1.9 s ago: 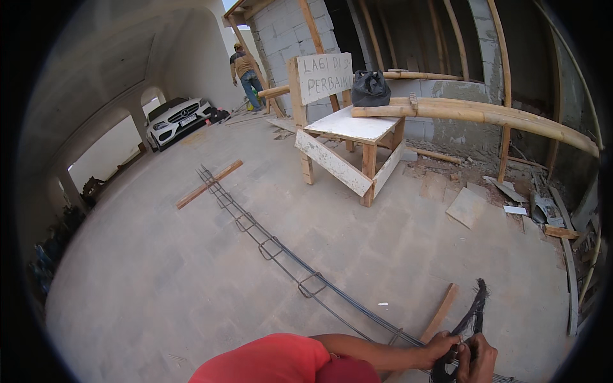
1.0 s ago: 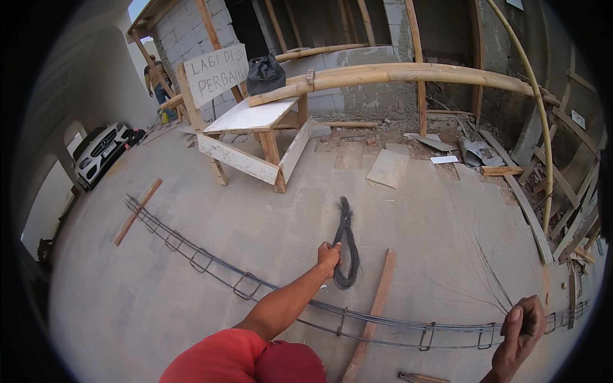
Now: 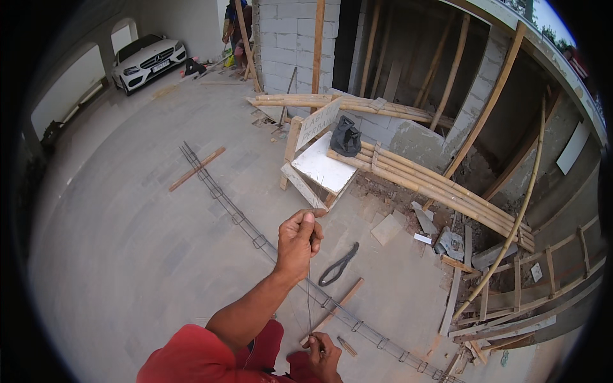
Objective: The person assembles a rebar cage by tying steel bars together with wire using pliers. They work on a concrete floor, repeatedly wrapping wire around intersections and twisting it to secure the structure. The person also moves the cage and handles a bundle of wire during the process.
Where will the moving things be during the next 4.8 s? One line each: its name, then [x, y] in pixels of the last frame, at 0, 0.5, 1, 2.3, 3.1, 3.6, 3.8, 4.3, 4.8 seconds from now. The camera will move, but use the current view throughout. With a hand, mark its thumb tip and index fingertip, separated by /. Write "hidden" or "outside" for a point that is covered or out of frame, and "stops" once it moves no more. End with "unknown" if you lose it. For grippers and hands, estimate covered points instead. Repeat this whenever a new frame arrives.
thin strands of tie wire: [308, 292] [144, 237] [92, 226] [80, 133] [92, 97] [115, 73] [147, 55] [169, 50] [174, 49]
left hand: [311, 211]/[324, 215] [137, 230]/[150, 233] [93, 218]/[101, 220] [76, 129]/[78, 131] [72, 98]/[72, 96] [107, 70]/[107, 69] [132, 59]/[133, 58] [152, 55]/[153, 54] [154, 56]/[155, 55]
right hand: [312, 337]/[311, 336] [164, 242]/[171, 218] [90, 203]/[92, 196] [79, 127]/[85, 118] [107, 90]/[107, 92] [122, 70]/[123, 71] [162, 50]/[162, 52] [183, 44]/[183, 46] [189, 43]/[190, 44]

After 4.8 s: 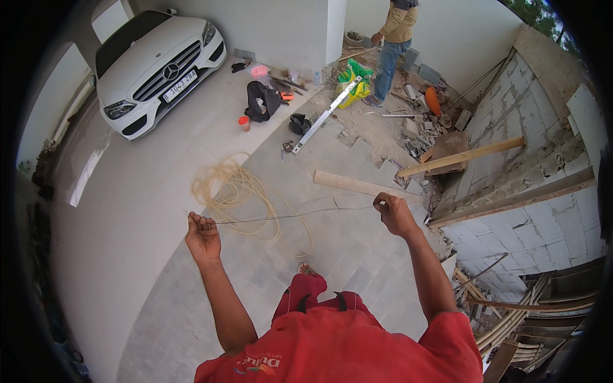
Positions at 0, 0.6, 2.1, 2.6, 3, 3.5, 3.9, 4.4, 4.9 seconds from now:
thin strands of tie wire: [292, 215] [246, 163] [207, 100] hidden hidden hidden hidden hidden hidden
left hand: [184, 215]/[188, 212] [172, 142]/[175, 139] [203, 109]/[204, 110] [223, 131]/[223, 135] [242, 134]/[242, 136] [258, 126]/[258, 128] [259, 123]/[259, 125] [261, 120]/[261, 122] [228, 123]/[226, 125]
right hand: [375, 211]/[377, 214] [314, 179]/[317, 181] [275, 83]/[277, 86] [285, 84]/[287, 86] [288, 81]/[290, 82] [286, 84]/[291, 84] [291, 72]/[292, 73] [284, 78]/[286, 79] [277, 74]/[279, 76]

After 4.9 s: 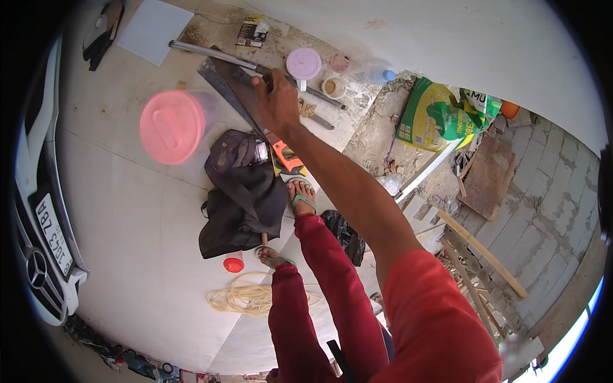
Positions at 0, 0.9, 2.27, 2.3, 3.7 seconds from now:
tape measure with wrist strap: hidden hidden [412, 359] [422, 364] outside
left hand: [281, 352]/[282, 355] [210, 346]/[209, 348] [158, 299]/[162, 312] [163, 298]/[168, 313] [452, 267]/[450, 272]
right hand: [258, 79]/[268, 84] [310, 259]/[318, 260] [416, 363]/[412, 357] [426, 368]/[422, 362] outside

